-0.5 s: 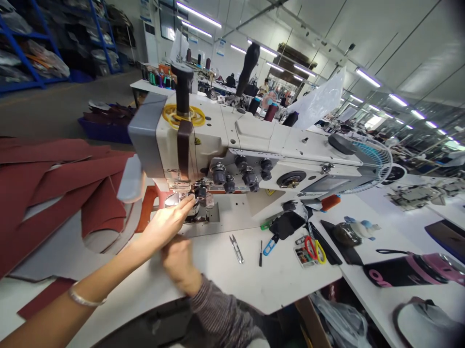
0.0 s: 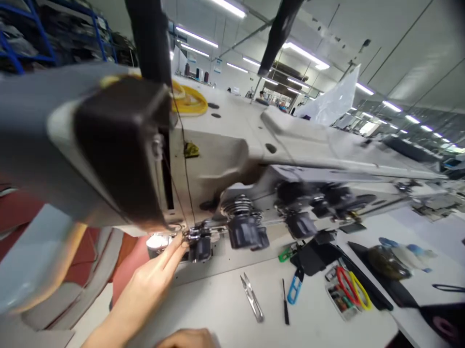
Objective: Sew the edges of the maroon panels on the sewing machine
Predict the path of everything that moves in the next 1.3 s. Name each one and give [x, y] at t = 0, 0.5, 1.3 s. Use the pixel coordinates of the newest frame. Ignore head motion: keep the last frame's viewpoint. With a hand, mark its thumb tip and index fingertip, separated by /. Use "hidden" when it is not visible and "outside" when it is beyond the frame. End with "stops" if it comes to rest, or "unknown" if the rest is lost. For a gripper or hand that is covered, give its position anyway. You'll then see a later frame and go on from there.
left hand: [161, 266]/[185, 243] [163, 288]/[184, 262] [184, 249]/[186, 252]

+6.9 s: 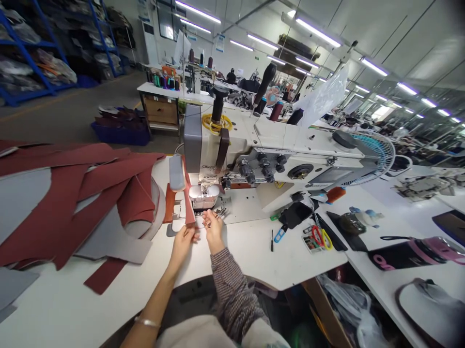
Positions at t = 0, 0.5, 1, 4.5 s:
metal thread snips: [220, 214] [221, 213] [219, 212] [266, 231]
left hand: [195, 228]/[193, 225] [197, 212]/[197, 212] [200, 210]/[196, 213] [190, 347]/outside
right hand: [209, 210]/[208, 212] [208, 211]/[208, 213] [206, 210]/[208, 215] [155, 253]/[154, 243]

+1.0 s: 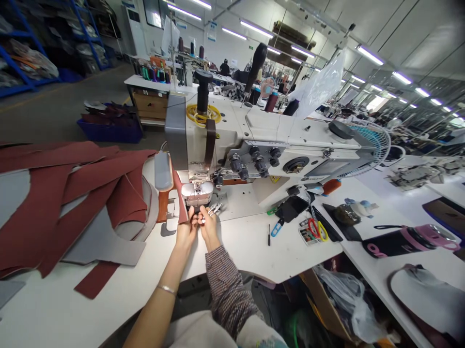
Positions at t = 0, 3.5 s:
metal thread snips: [214, 210] [262, 227]
left hand: [195, 207]/[191, 211] [186, 347]/outside
right hand: [201, 207]/[204, 213] [147, 254]/[146, 243]

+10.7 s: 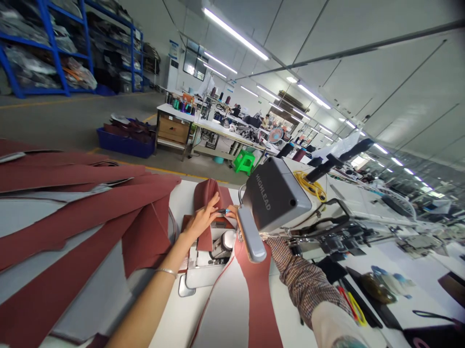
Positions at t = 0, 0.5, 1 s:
small blue-handled tool: hidden [294, 266] [353, 267]
maroon and grey panel: [248, 285] [248, 285] [251, 317]

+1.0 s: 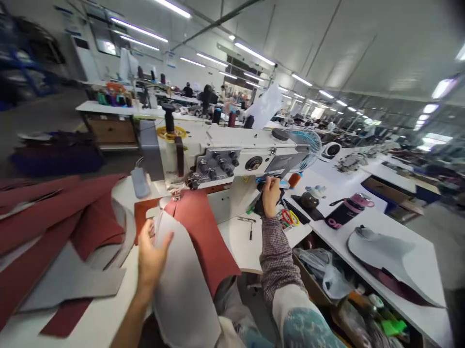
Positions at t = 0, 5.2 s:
maroon and grey panel: [195, 242] [194, 216]
left hand: [170, 226]/[151, 217] [179, 208]/[178, 209]
right hand: [267, 180]/[266, 186] [175, 214]/[167, 221]

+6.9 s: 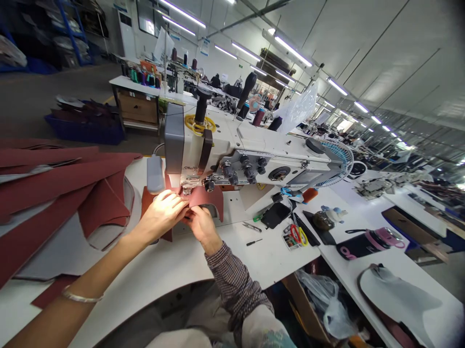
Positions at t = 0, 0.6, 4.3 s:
left hand: [186, 207]/[188, 206] [175, 202]/[185, 199] unknown
right hand: [189, 206]/[189, 205] [204, 189]/[203, 193] [208, 196]/[211, 196]

